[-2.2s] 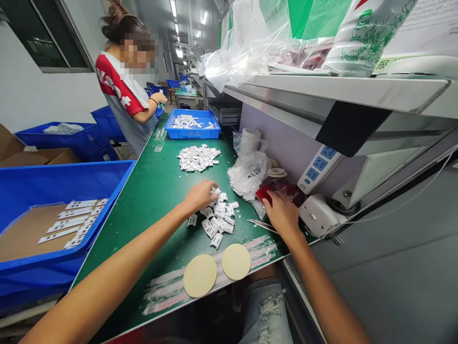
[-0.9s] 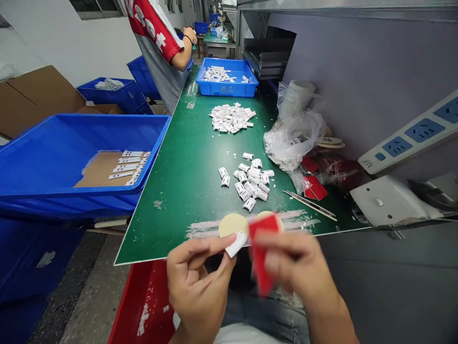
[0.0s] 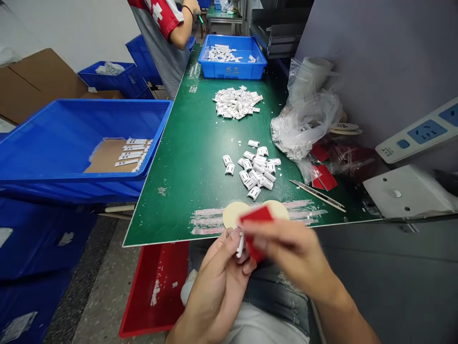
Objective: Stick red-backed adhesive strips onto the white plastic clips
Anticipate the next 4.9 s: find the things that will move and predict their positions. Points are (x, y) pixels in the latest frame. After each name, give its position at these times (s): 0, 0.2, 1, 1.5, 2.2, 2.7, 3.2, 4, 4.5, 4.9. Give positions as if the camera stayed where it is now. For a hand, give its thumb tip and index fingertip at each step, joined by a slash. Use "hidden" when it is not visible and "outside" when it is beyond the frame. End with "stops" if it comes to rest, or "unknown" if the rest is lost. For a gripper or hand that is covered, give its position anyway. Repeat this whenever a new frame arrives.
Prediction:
red rectangular pad: (258, 232) (250, 241) (258, 244) (271, 241) (276, 252) (271, 233) (274, 238) (280, 243) (277, 237) (299, 273)
white plastic clip: hidden hidden (234, 243) (242, 251) (239, 257) (241, 255) (241, 259) (247, 264) (255, 267) (255, 252)
right hand: (266, 283)/(249, 282) (262, 263)/(253, 230) (267, 265)/(249, 256) (268, 223)/(262, 202) (262, 237)/(263, 214) (255, 246)/(256, 223) (253, 262)/(245, 246) (259, 262)/(249, 248) (271, 259)/(262, 250) (295, 251)/(274, 247)

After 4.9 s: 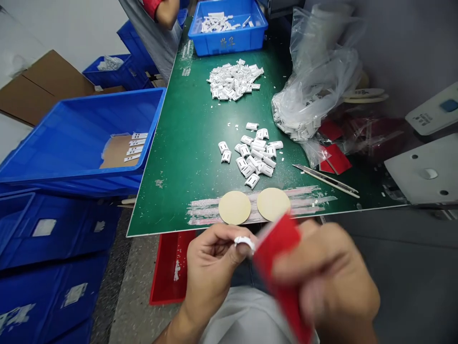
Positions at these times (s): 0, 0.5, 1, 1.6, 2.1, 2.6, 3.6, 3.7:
red rectangular pad: (284, 272) (275, 258) (326, 209) (294, 213) (266, 187) (279, 193) (282, 189) (282, 189)
white plastic clip: (244, 244) (266, 289) (324, 74) hidden hidden hidden hidden hidden
white plastic clip: (223, 146) (223, 146) (219, 150) (214, 155) (224, 213) (212, 235) (236, 246) (243, 243)
left hand: (248, 241)/(246, 241) (269, 269)/(269, 270) (328, 102)/(321, 93) (215, 155)/(220, 155) (225, 221)/(198, 223) (213, 232)/(183, 246) (243, 234)/(241, 234) (242, 238)/(241, 238)
right hand: (280, 247)/(259, 241) (274, 238)/(256, 224) (332, 201)/(323, 186) (299, 209)/(289, 197) (246, 227)/(237, 206) (263, 201)/(263, 176) unknown

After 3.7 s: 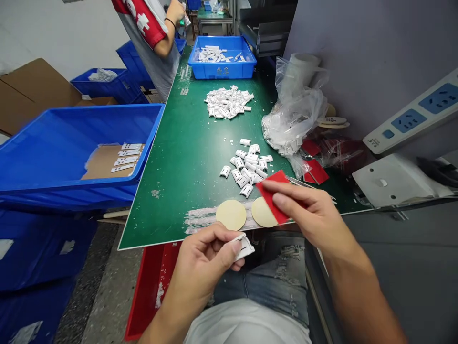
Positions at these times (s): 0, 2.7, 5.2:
red rectangular pad: (277, 196) hidden (281, 185)
white plastic clip: (243, 247) (288, 237) hidden
left hand: (243, 242)/(241, 243) (302, 230)/(290, 229) (228, 233)/(199, 223)

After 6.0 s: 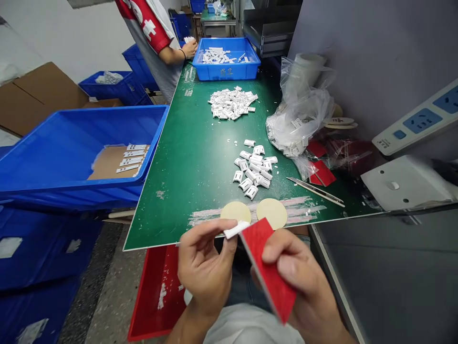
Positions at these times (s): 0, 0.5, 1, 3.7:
red rectangular pad: (269, 268) (290, 212) (281, 211) (264, 229)
white plastic clip: (236, 229) (229, 237) (246, 248) (238, 260)
left hand: (233, 234)/(221, 231) (231, 238)/(210, 236) (245, 239)/(239, 241) (239, 256)/(226, 269)
right hand: (278, 264)/(258, 251) (288, 218)/(282, 191) (273, 234)/(258, 211) (268, 231)/(261, 213)

